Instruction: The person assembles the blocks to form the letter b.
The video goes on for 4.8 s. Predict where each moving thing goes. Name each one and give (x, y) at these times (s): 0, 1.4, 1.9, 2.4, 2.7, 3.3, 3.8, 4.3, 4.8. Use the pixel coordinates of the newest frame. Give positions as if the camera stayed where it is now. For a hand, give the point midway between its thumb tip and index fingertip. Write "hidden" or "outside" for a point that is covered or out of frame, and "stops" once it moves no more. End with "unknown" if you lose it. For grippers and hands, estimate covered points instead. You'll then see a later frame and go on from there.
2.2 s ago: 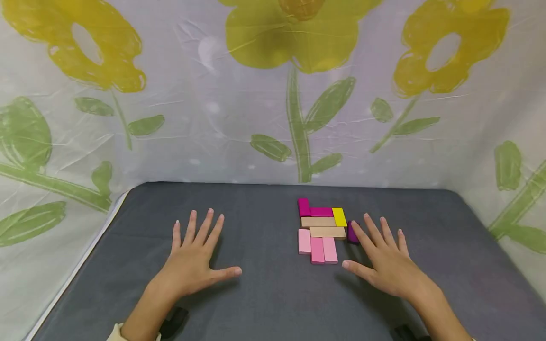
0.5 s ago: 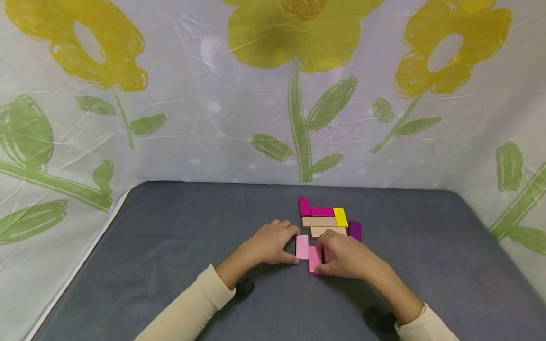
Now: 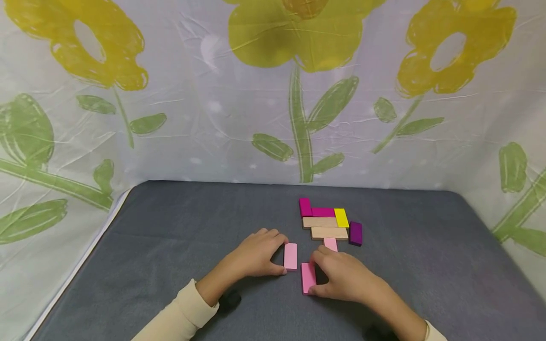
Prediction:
light pink block: (290, 256) (272, 243) (271, 242) (268, 253) (269, 256) (269, 265) stops
bright pink block: (308, 278) (266, 309) (265, 290) (266, 284) (266, 287) (264, 296) stops
left hand: (282, 257) (264, 243) (263, 242) (260, 254) (260, 258) (259, 270) (264, 263) stops
right hand: (306, 280) (263, 311) (265, 292) (264, 286) (264, 289) (264, 303) (263, 294) (263, 293) (283, 260)

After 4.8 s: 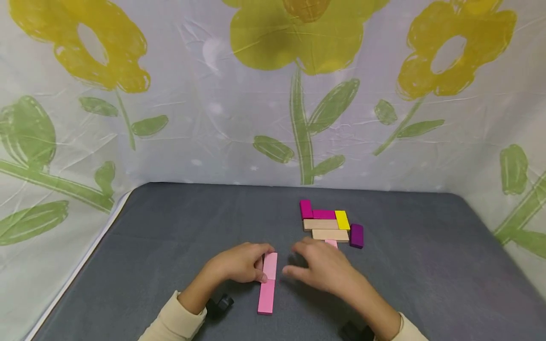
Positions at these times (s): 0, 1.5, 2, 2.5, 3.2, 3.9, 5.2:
plain wooden block: (330, 235) (309, 233) (281, 231) (275, 233) stops
left hand: (266, 266) (256, 276) (257, 275) (258, 276) (255, 280) stops
right hand: (284, 262) (307, 230) (276, 231) (269, 236) (266, 239) (265, 239) (307, 215)

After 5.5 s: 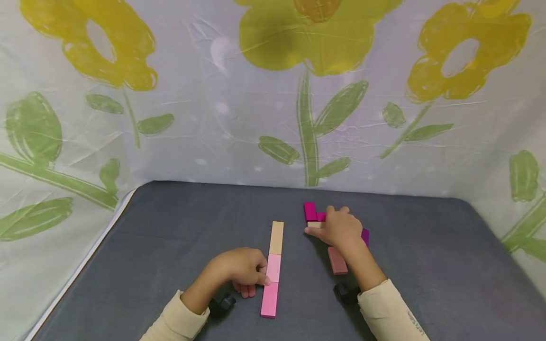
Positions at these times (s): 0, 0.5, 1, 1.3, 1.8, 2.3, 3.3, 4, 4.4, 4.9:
plain wooden block: (316, 225) (311, 235) (300, 246) (300, 247) (294, 217) (288, 210) (280, 208) (278, 211) stops
right hand: (314, 222) (313, 229) (298, 242) (298, 241) (290, 213) (284, 207) (274, 206) (270, 209) stops

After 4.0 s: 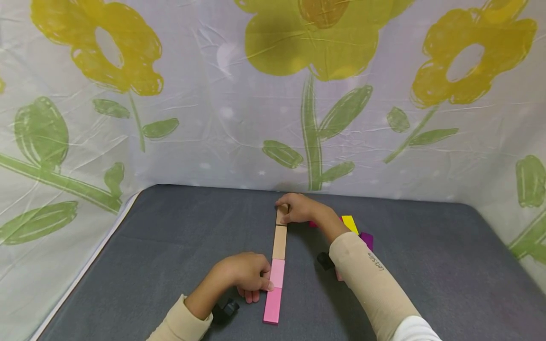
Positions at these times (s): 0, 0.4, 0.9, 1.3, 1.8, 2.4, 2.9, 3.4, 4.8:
light pink block: (339, 275) (339, 275) (339, 275) (339, 275) (342, 266) (342, 236) (339, 233) (310, 242) (297, 243)
yellow block: (350, 224) (350, 224) (350, 224) (350, 224) (350, 224) (340, 216) stops
purple block: (367, 240) (367, 240) (367, 240) (367, 240) (358, 228) (350, 217) (348, 213) (352, 218) (352, 218)
right hand: (273, 213) (273, 214) (274, 216) (311, 213) (336, 251) (338, 238) (334, 231) (307, 239) (293, 241)

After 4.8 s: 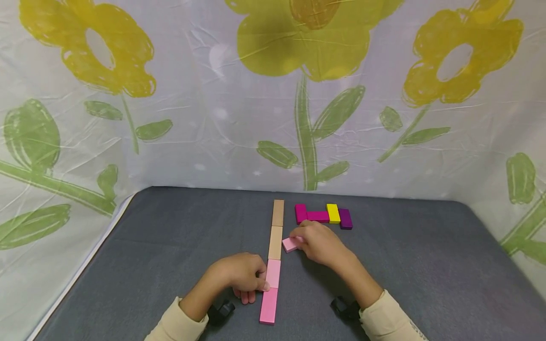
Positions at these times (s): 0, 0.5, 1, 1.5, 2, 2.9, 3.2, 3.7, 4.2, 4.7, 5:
magenta block: (317, 216) (317, 216) (317, 216) (312, 218) (314, 223) (320, 243) (320, 246) stops
right hand: (289, 241) (289, 246) (289, 251) (304, 228) (315, 229) (317, 241) (316, 244) (314, 246) (314, 246) (310, 244) (308, 218)

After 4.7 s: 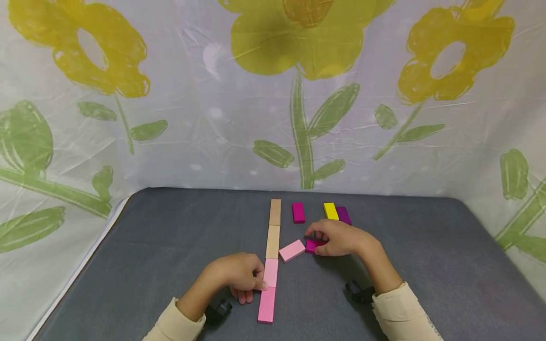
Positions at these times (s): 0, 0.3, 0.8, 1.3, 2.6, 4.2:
magenta block: (299, 212) (299, 212) (298, 217) (308, 219) (342, 256) (341, 260)
right hand: (307, 242) (305, 217) (294, 214) (306, 223) (333, 259) (328, 261)

